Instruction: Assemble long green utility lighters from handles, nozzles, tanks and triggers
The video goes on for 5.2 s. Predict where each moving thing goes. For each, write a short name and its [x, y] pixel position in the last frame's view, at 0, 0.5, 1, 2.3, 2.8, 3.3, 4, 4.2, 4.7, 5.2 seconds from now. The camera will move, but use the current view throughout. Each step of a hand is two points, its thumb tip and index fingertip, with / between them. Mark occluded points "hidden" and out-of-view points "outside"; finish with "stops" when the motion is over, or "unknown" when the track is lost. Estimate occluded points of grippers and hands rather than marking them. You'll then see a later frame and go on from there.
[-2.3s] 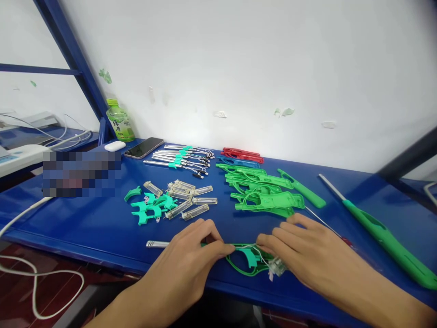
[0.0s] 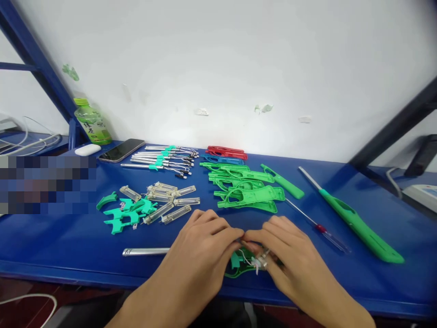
clear fuel tank: [262, 261] [267, 231] [259, 240] [259, 241] [259, 241] [257, 242] [257, 246] [261, 244] [259, 241] [256, 242]
left hand: [236, 239]/[245, 242] [235, 239]/[248, 240] [235, 237]/[245, 241] [235, 236]/[245, 241] [236, 238]/[246, 242] [237, 240]/[245, 247] [234, 244]/[244, 251] [235, 240]/[244, 246] stops
right hand: [255, 242]/[244, 243] [266, 236]/[255, 227] [261, 244]/[246, 232] [259, 245]/[243, 228] [260, 244]/[243, 227] [258, 247]/[241, 227] [259, 247]/[238, 231] [260, 246]/[243, 224] [265, 241]/[253, 235] [266, 243]/[251, 236]

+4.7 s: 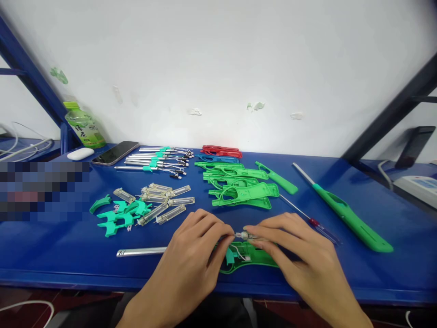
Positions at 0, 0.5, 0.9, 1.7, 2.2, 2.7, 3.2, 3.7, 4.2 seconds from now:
clear fuel tank: [251, 237] [248, 238] [248, 240] [254, 237] [254, 245] [253, 245] [254, 245] stops
left hand: [229, 235]/[236, 241] [228, 236]/[236, 242] [229, 238]/[237, 245] [202, 247]/[215, 236] [191, 247]/[201, 242] [192, 244]/[204, 248] [200, 243]/[203, 251] [199, 246]/[222, 244] [199, 248]/[221, 243]
right hand: [257, 237]/[245, 231] [258, 238]/[243, 232] [258, 239]/[244, 235] [258, 240]/[248, 233] [261, 245]/[249, 238] [259, 246]/[247, 239] [261, 245]/[249, 240] [264, 246]/[250, 242] [268, 245]/[245, 237]

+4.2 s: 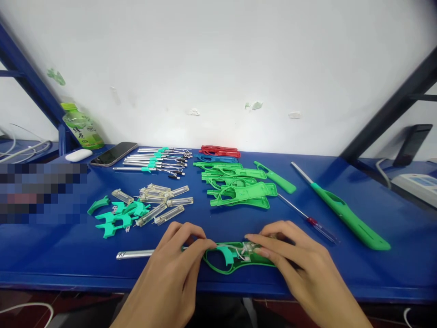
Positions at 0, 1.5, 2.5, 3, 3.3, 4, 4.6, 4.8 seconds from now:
clear fuel tank: [253, 248] [254, 246] [258, 250] [261, 247] stops
left hand: [197, 247]/[219, 243] [193, 255]/[225, 243] [196, 250]/[226, 243] [196, 251]/[226, 244] [193, 255]/[227, 245] [192, 259]/[228, 244] [193, 254]/[224, 232] [195, 252]/[224, 231]
right hand: [266, 245]/[244, 236] [266, 244]/[246, 239] [259, 256]/[242, 238] [261, 256]/[239, 247] [266, 256]/[238, 249] [275, 234]/[262, 219] [303, 195]/[292, 177] [346, 201]/[342, 192]

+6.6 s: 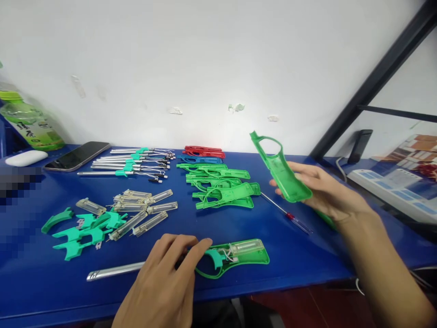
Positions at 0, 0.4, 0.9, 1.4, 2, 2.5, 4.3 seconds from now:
green lighter body with metal nozzle and trigger: [218, 257] [214, 259] [207, 263] [206, 262] [208, 263] [208, 264] hidden
green handle cover shell: [281, 171] [255, 196] [234, 255] [226, 257] [227, 259] [228, 260] hidden
left hand: [184, 261]/[209, 240] [181, 257]/[203, 236] [167, 258]/[185, 239] [176, 261]/[193, 248] [169, 259]/[192, 253] [158, 265]/[168, 253] unknown
right hand: [289, 174]/[269, 167] [265, 217]/[251, 199] [271, 263]/[247, 245] [256, 266]/[234, 250] [253, 265]/[229, 253] [254, 266]/[235, 249] unknown

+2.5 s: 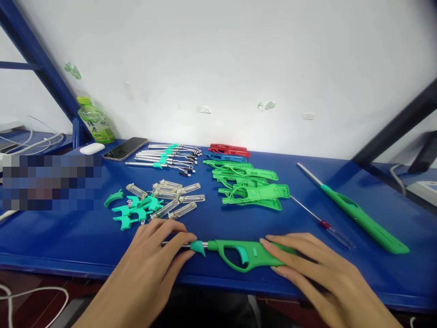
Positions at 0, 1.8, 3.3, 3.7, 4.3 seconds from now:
green lighter body with metal nozzle and trigger: [236, 254] hidden [226, 253] [226, 253] [230, 249]

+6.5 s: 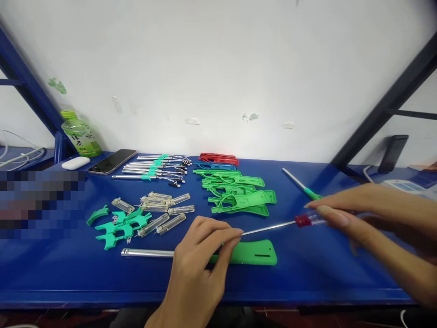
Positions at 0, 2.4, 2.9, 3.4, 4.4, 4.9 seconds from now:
green lighter body with metal nozzle and trigger: [230, 253] [230, 254] [231, 253] [211, 251] [207, 250] [207, 250]
red-handled screwdriver: hidden [294, 218] [302, 219] [310, 221] [303, 216] [303, 223]
left hand: [231, 235]/[245, 239] [231, 237]/[245, 239] [230, 237]/[242, 222] [269, 243]/[289, 229] [267, 240]/[286, 229] [269, 244]/[288, 238]

